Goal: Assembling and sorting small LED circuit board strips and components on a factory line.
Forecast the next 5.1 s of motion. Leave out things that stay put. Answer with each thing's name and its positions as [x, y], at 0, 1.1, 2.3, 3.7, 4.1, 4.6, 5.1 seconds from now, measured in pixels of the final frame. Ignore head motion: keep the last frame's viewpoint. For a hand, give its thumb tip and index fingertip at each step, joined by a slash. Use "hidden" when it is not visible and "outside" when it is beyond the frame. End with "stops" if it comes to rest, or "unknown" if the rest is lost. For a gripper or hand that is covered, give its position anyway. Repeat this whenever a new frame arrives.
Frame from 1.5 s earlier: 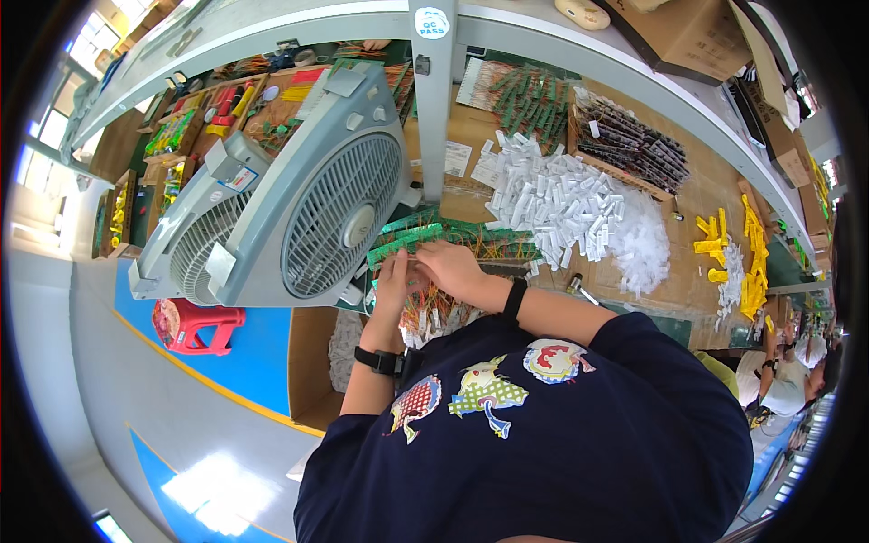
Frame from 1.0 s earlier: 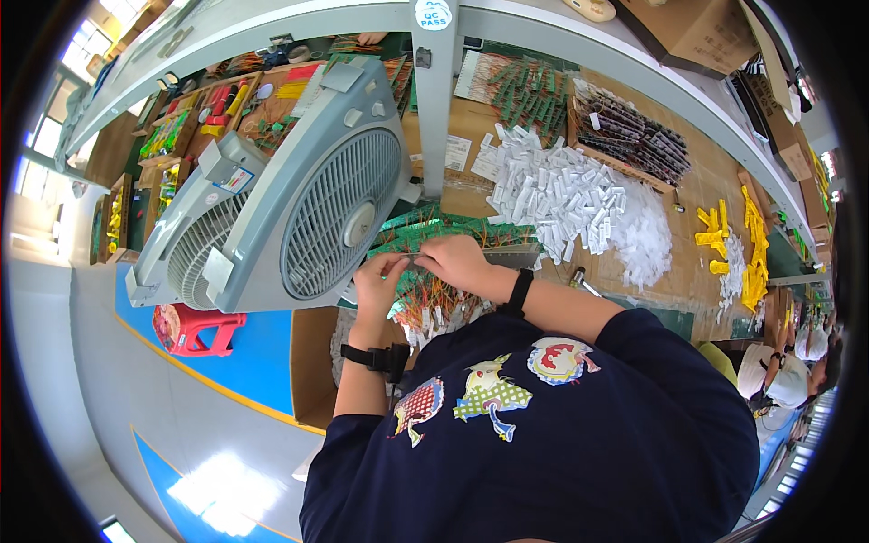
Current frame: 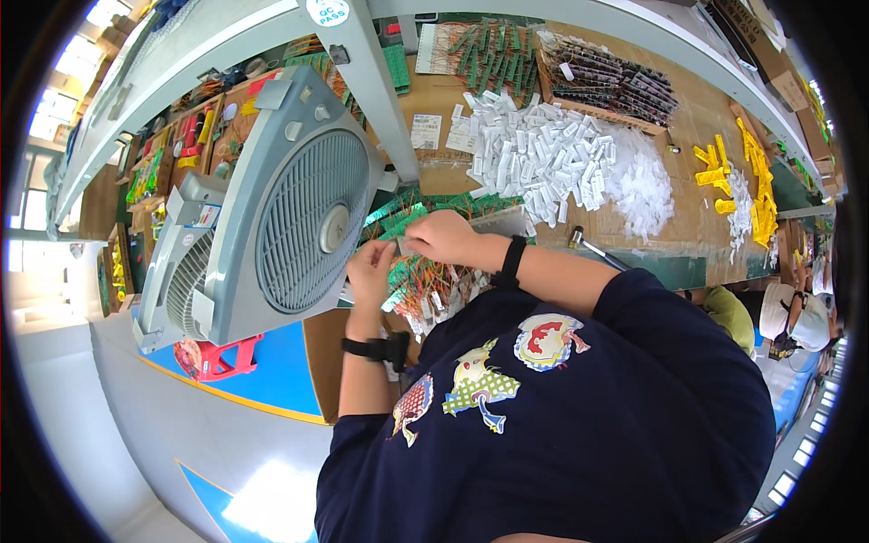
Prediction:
small grey adhesive film strip: [405, 246] [409, 252] [418, 243] [418, 232] [424, 237] [414, 245] [423, 245]
left hand: [398, 252]/[399, 251] [396, 249]/[399, 246] [351, 245]/[357, 249] [404, 232]/[397, 232] [425, 240]/[421, 243] [410, 248]/[411, 244] [417, 244]/[410, 242]
right hand: [407, 254]/[417, 249] [415, 258]/[422, 250] [419, 243]/[428, 241] [422, 233]/[430, 233] [426, 244]/[432, 243] [422, 253]/[427, 250] [427, 242]/[436, 241]

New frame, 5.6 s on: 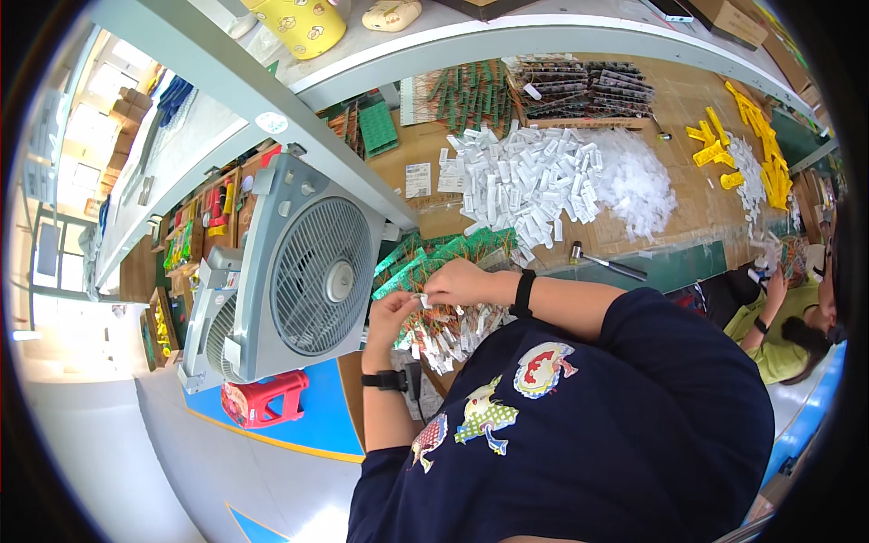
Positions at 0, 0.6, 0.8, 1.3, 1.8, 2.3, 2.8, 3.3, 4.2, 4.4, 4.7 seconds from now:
small grey adhesive film strip: [421, 299] [427, 292] [431, 288] [439, 281] [445, 289] [439, 296] [430, 287] [425, 275] [424, 280] [427, 282] [427, 291]
left hand: [411, 296]/[410, 294] [421, 296]/[419, 296] [422, 287]/[418, 288] [433, 283]/[429, 282] [438, 294]/[438, 292] [426, 292]/[423, 291] [426, 291]/[426, 292] [423, 278]/[417, 279] [422, 288]/[422, 285] [419, 286]/[416, 280] [414, 288]/[419, 284]
right hand: [432, 304]/[440, 297] [437, 296]/[440, 288] [433, 289]/[440, 286] [440, 281]/[446, 275] [448, 285]/[453, 282] [443, 296]/[446, 291] [434, 296]/[440, 291] [428, 280]/[438, 279] [432, 290]/[431, 285] [435, 288]/[434, 282] [437, 298]/[434, 290]

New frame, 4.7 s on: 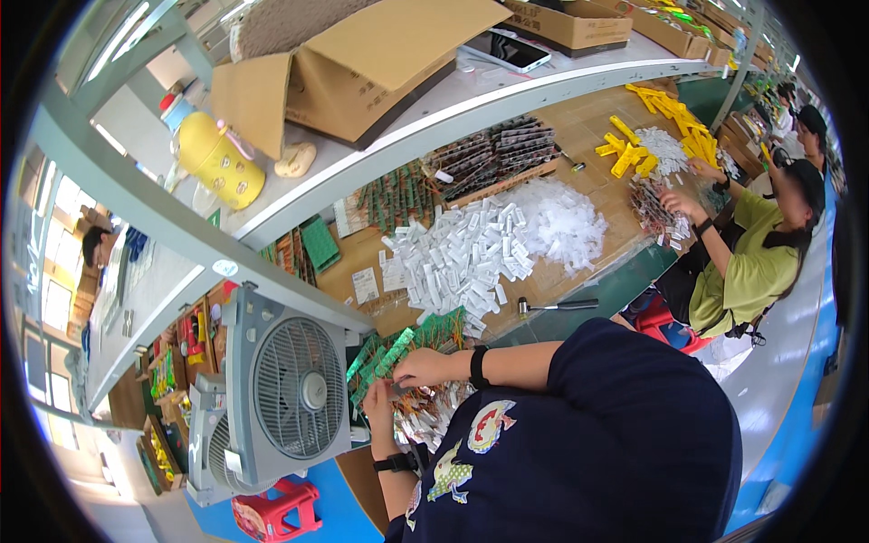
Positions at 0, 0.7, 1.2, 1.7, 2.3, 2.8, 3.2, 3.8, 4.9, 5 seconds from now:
small grey adhesive film strip: [394, 384] [398, 374] [396, 375] [401, 373] [400, 374] [400, 373] [400, 377] [404, 385] [409, 375] [409, 376]
left hand: [383, 384]/[386, 380] [398, 379]/[395, 377] [391, 371]/[386, 372] [394, 372]/[388, 375] [393, 376]/[395, 376] [398, 377]/[394, 379] [391, 381]/[390, 379] [391, 389]/[392, 388] [394, 380]/[394, 380] [401, 380]/[400, 378]
right hand: [404, 388]/[400, 382] [405, 378]/[404, 373] [394, 370]/[401, 368] [400, 368]/[407, 368] [403, 378]/[406, 373] [406, 377]/[412, 372] [405, 373]/[411, 368] [407, 385]/[411, 380] [413, 378]/[414, 371] [412, 380]/[413, 372]

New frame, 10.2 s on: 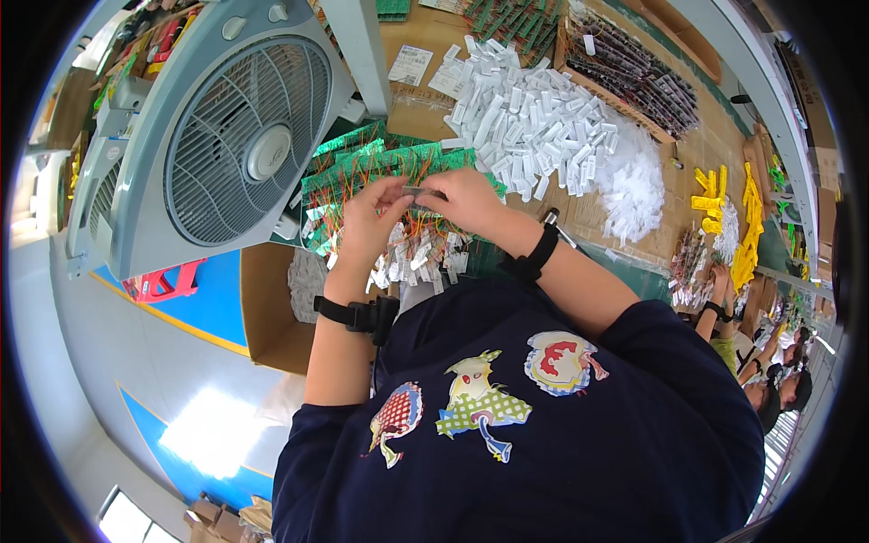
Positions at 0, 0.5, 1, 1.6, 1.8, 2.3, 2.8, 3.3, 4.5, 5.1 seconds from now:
small grey adhesive film strip: [414, 193] [418, 199] [415, 212] [421, 193] stops
left hand: [404, 197]/[402, 190] [408, 206]/[406, 199] [404, 214]/[401, 213] [394, 189]/[391, 189] [393, 196]/[391, 197] [390, 191]/[390, 191] [393, 192]/[389, 197] [412, 190]/[411, 181] [401, 197]/[398, 198] [403, 194]/[398, 199]
right hand: [420, 202]/[429, 200] [423, 199]/[427, 198] [417, 215]/[416, 212] [430, 198]/[435, 193] [432, 193]/[437, 189] [433, 190]/[432, 190] [433, 193]/[437, 189] [430, 191]/[433, 185] [429, 199]/[423, 188] [435, 190]/[432, 184]

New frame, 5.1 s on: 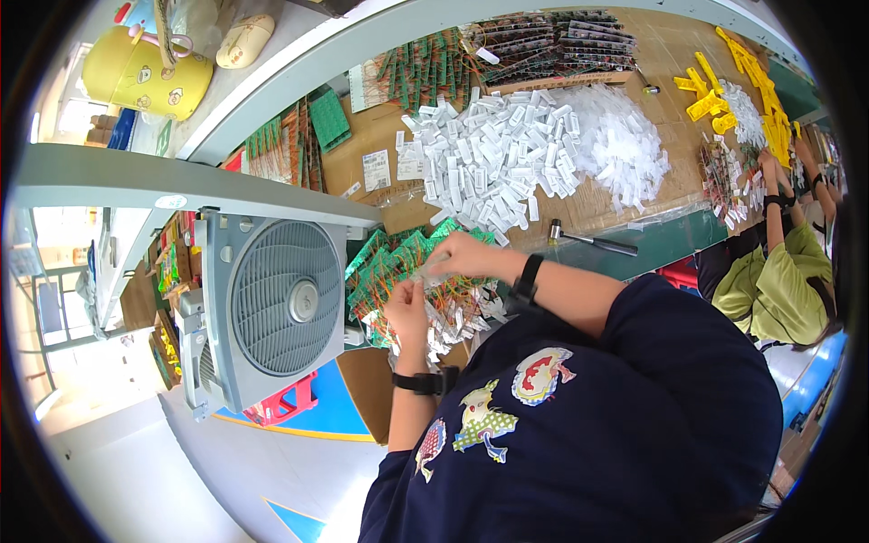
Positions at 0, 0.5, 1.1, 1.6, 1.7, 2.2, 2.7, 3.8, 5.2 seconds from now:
small grey adhesive film strip: [429, 274] [425, 273] [423, 268] [428, 266] [432, 266] [409, 272] [417, 265] [414, 265] [437, 259]
left hand: [415, 283]/[414, 288] [416, 279]/[416, 283] [412, 274]/[412, 278] [418, 271]/[419, 269] [417, 271]/[419, 269] [401, 277]/[398, 276] [404, 276]/[401, 276] [403, 274]/[401, 275] [426, 276]/[427, 274]
right hand: [435, 269]/[433, 264] [427, 276]/[427, 274] [428, 271]/[427, 264] [427, 273]/[428, 264] [431, 269]/[437, 262] [414, 272]/[426, 270] [417, 277]/[424, 271] [419, 273]/[427, 266] [436, 266]/[440, 270]

